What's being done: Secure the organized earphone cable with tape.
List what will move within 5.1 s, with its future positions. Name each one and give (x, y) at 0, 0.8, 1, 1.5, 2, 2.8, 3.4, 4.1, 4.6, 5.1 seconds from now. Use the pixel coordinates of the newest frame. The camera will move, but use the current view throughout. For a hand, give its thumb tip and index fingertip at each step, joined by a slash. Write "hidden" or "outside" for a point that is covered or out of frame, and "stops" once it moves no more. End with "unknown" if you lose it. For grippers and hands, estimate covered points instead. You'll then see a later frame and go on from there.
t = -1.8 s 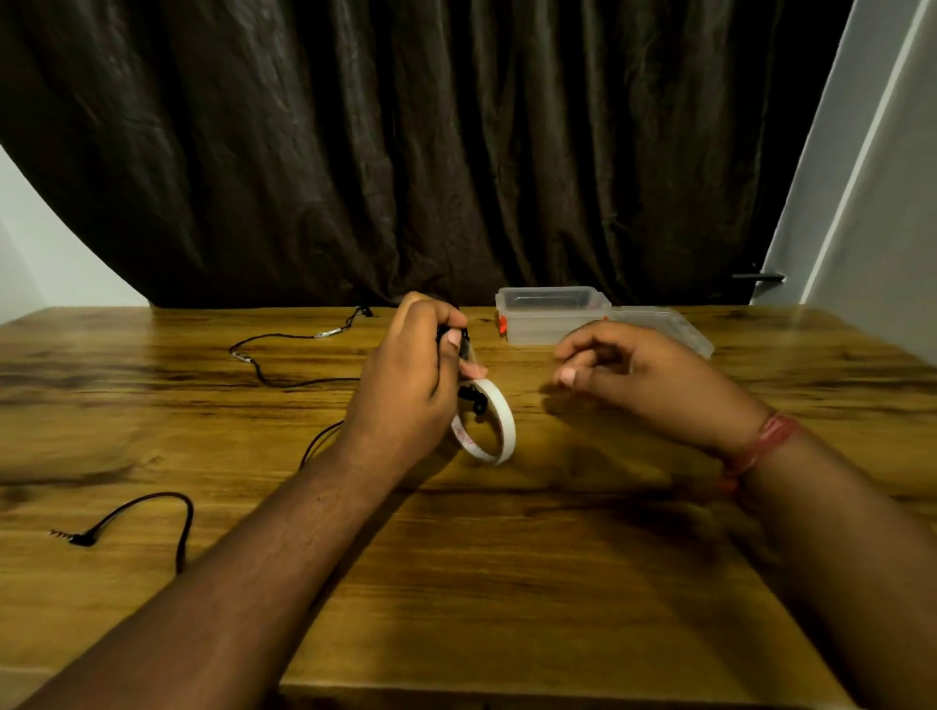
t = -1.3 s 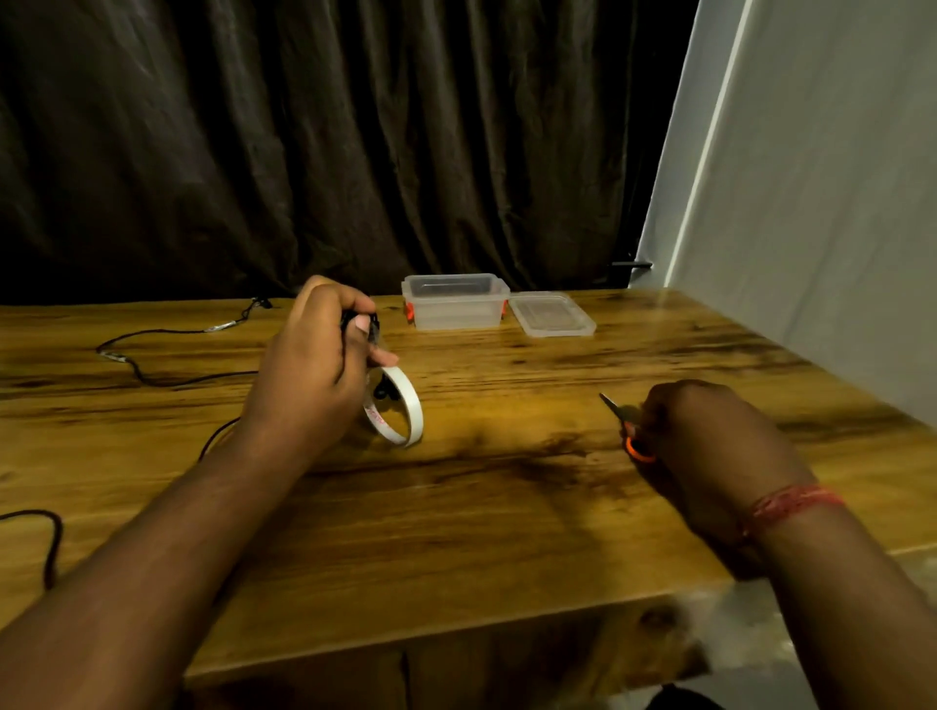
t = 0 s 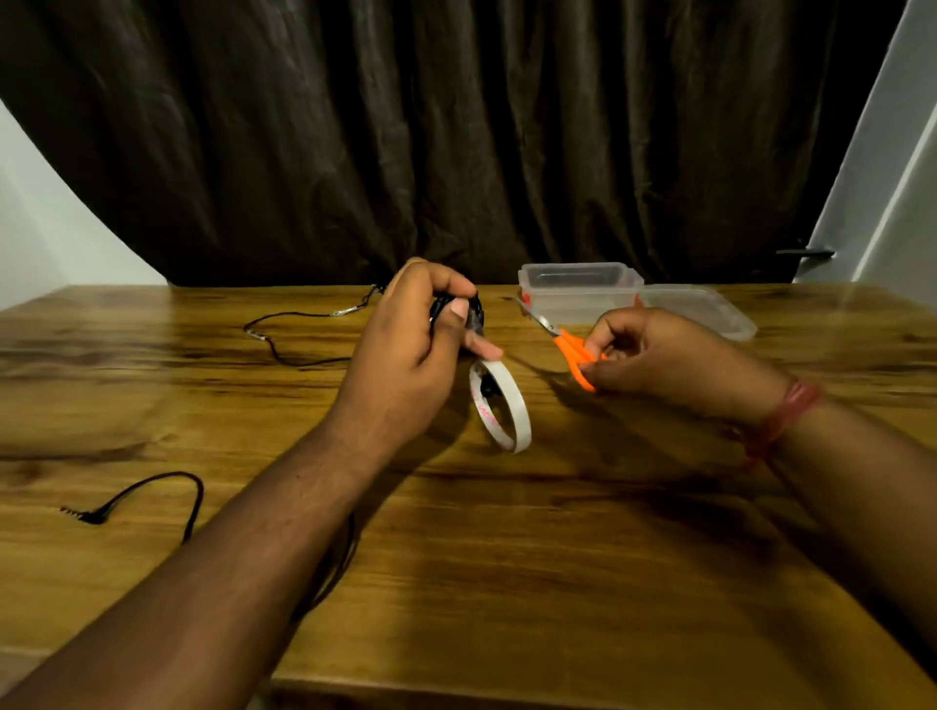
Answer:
coiled black earphones: (463, 316) (475, 320) (476, 321) (483, 323) (490, 324) (487, 325) (479, 324) (487, 327) (485, 324) (461, 317)
roll of clear tape: (501, 405) (515, 412) (513, 412) (513, 417) (517, 420) (514, 417) (499, 416) (501, 426) (496, 425) (627, 426)
orange-handled scissors: (565, 343) (566, 380) (566, 374) (568, 376) (574, 380) (631, 373) (765, 437) (806, 465) stops
left hand: (454, 297)/(466, 291) (465, 299)/(475, 288) (467, 300)/(478, 290) (472, 300)/(484, 291) (481, 302)/(494, 293) (476, 300)/(486, 294) (467, 298)/(480, 295) (475, 302)/(487, 299) (472, 301)/(486, 298) (449, 293)/(460, 288)
right hand: (578, 371)/(585, 363) (585, 416)/(606, 393) (583, 410)/(610, 385) (590, 413)/(612, 381) (600, 416)/(619, 386) (660, 396)/(668, 403) (763, 454)/(817, 456) (566, 404)/(573, 414) (506, 383)/(496, 408) (614, 426)/(629, 433)

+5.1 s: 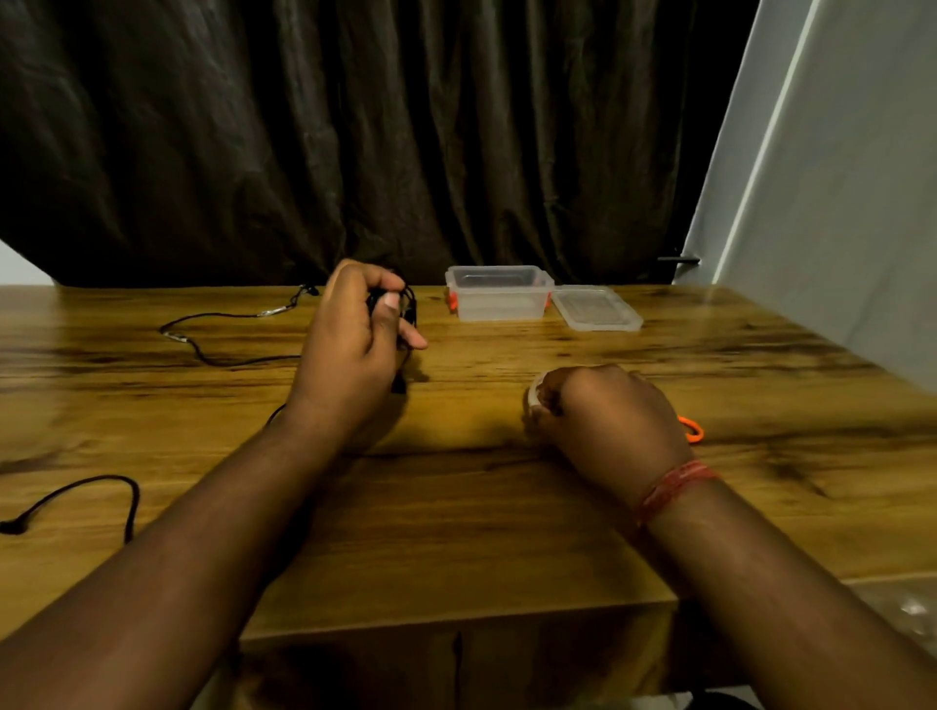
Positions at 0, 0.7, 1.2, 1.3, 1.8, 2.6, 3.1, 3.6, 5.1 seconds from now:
coiled black earphones: (400, 310) (398, 320) (429, 347) (430, 344) (428, 345) (453, 367) (464, 362) (444, 358) (436, 366)
roll of clear tape: (542, 398) (564, 408) (579, 392) stops
left hand: (388, 289)/(398, 285) (393, 300)/(402, 293) (422, 326)/(433, 322) (422, 323)/(433, 319) (423, 322)/(432, 319) (435, 342)/(444, 326) (450, 342)/(461, 328) (429, 334)/(442, 331) (431, 323)/(442, 335)
right hand: (532, 401)/(544, 406) (544, 415)/(564, 417) (460, 291)/(456, 306) (451, 307)/(450, 321) (439, 347)/(439, 348) (472, 306)/(473, 314) (476, 291)/(476, 295) (469, 317)/(460, 312) (455, 356)/(445, 343)

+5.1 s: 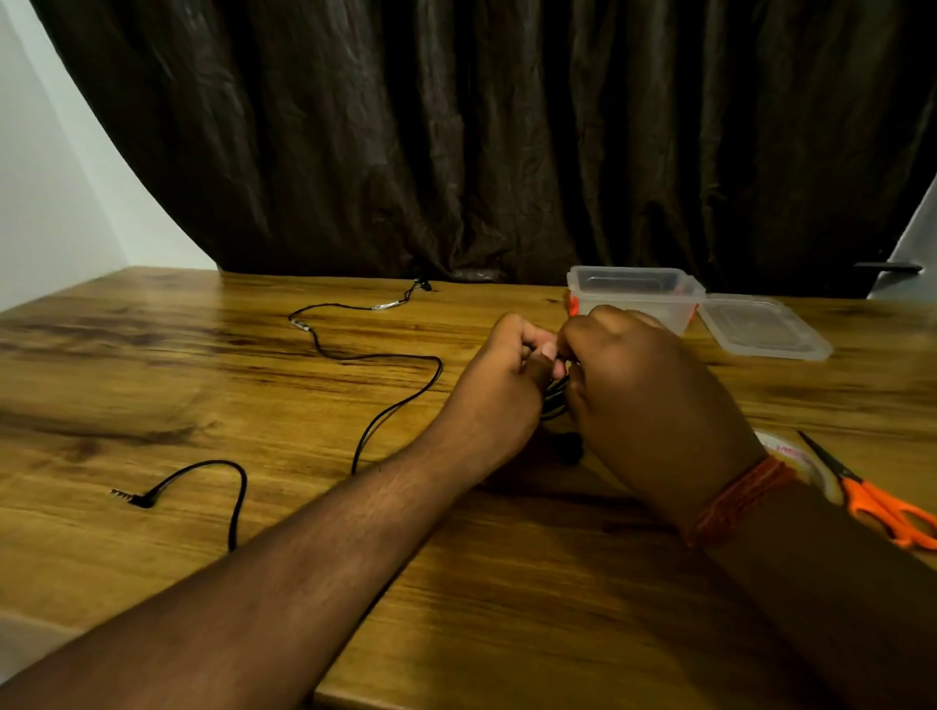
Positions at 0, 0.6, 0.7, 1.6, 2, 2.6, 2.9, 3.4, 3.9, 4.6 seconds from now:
coiled black earphones: (553, 389) (537, 391) (537, 388) (593, 360) (578, 377) (574, 378) (577, 381) (579, 383) (578, 379) (585, 385)
left hand: (552, 337)/(564, 353) (541, 345)/(550, 350) (538, 338)/(549, 340) (576, 329)/(579, 336) (581, 340)/(584, 341) (572, 340)/(579, 339) (576, 346)/(581, 344) (580, 344)/(585, 345) (578, 345)/(584, 331) (585, 343)/(596, 321)
right hand: (578, 380)/(567, 362) (550, 375)/(548, 357) (545, 378)/(542, 356) (625, 356)/(595, 320) (570, 371)/(572, 337) (599, 377)/(570, 340) (578, 379)/(574, 348) (579, 390)/(573, 349) (594, 392)/(574, 366) (569, 374)/(574, 371)

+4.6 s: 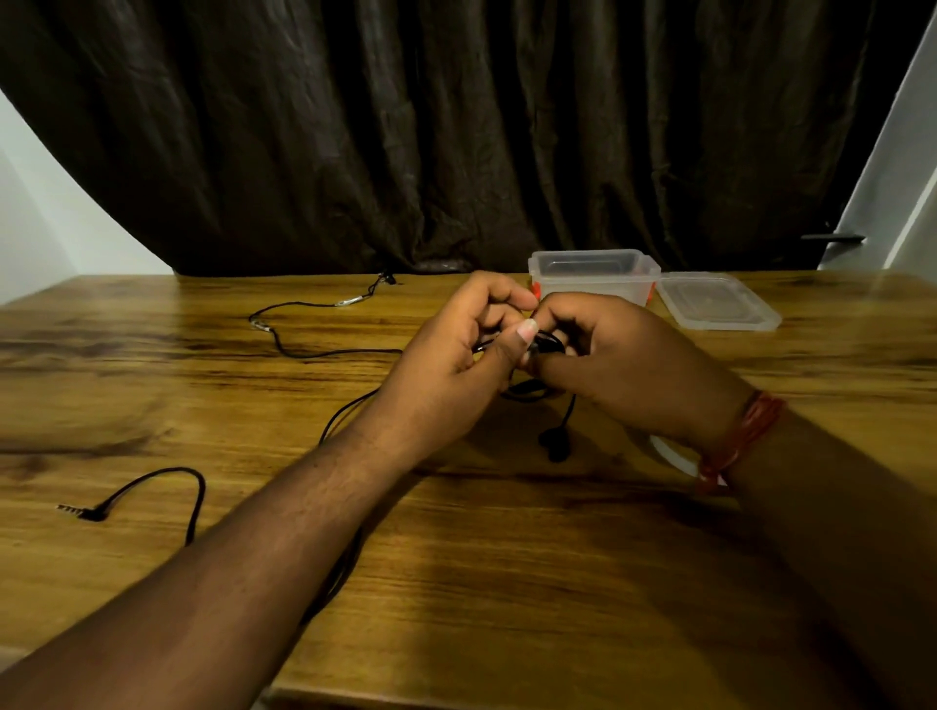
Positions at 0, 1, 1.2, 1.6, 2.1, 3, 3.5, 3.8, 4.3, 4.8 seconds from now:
coiled black earphones: (534, 366) (540, 363) (540, 366) (529, 367) (541, 378) (539, 383) (526, 373) (511, 374) (501, 362) (516, 361)
left hand: (531, 324)/(539, 302) (532, 327)/(538, 326) (536, 330)/(539, 326) (531, 339)/(537, 335) (541, 349)/(547, 342) (541, 351)/(530, 333) (518, 330)/(518, 333) (507, 321)/(514, 335) (499, 318)/(507, 312) (510, 320)/(518, 317)
right hand: (520, 356)/(525, 353) (537, 324)/(546, 309) (526, 328)/(528, 321) (550, 340)/(523, 322) (553, 321)/(535, 322) (542, 322)/(535, 325) (534, 315)/(528, 320) (524, 324)/(518, 326) (516, 338)/(514, 331) (535, 350)/(526, 313)

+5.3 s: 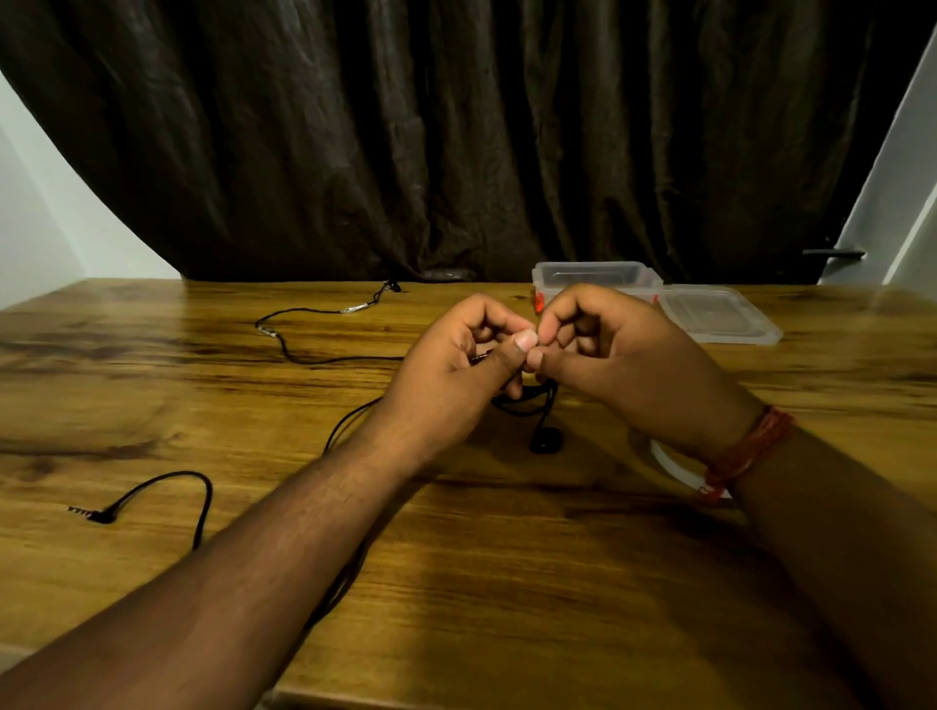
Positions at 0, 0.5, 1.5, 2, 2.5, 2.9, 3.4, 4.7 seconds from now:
coiled black earphones: (527, 381) (538, 379) (522, 348) (550, 380) (539, 353) (545, 371) (532, 368) (534, 368)
left hand: (528, 339)/(531, 335) (528, 339)/(533, 349) (506, 325)/(502, 315) (528, 349)/(525, 344) (504, 331)/(507, 326) (530, 356)/(522, 339) (523, 355)/(513, 340) (523, 343)/(520, 342)
right hand: (529, 356)/(535, 342) (539, 360)/(545, 336) (536, 347)/(542, 321) (543, 347)/(535, 340) (552, 341)/(550, 330) (547, 344)/(547, 335) (558, 349)/(558, 323) (546, 359)/(541, 337)

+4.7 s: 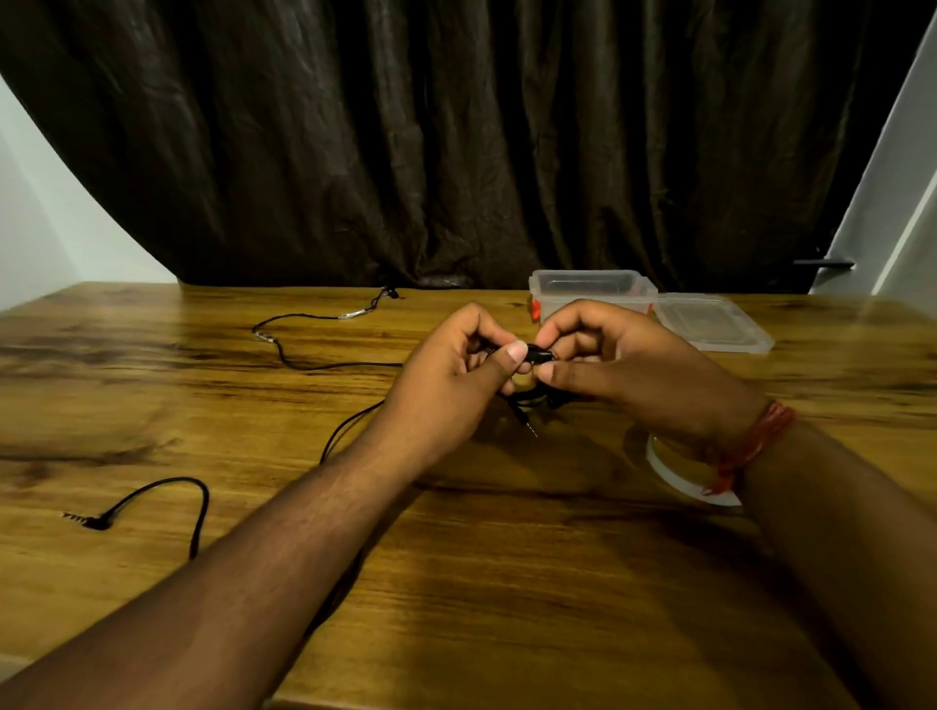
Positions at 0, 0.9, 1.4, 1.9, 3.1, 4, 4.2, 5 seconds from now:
coiled black earphones: (531, 375) (523, 364) (536, 360) (533, 389) (529, 398) (530, 399) (524, 393) (506, 371)
left hand: (521, 350)/(518, 350) (506, 341)/(516, 333) (509, 339)/(520, 326) (528, 355)/(530, 361) (517, 370)/(525, 368) (525, 366)/(536, 354) (518, 365)/(536, 355) (513, 350)/(528, 357)
right hand: (544, 366)/(538, 344) (540, 361)/(541, 338) (554, 337)/(549, 329) (536, 361)/(533, 352) (535, 377)/(530, 366) (540, 375)/(533, 361) (533, 374)/(531, 353) (676, 496)/(694, 483)

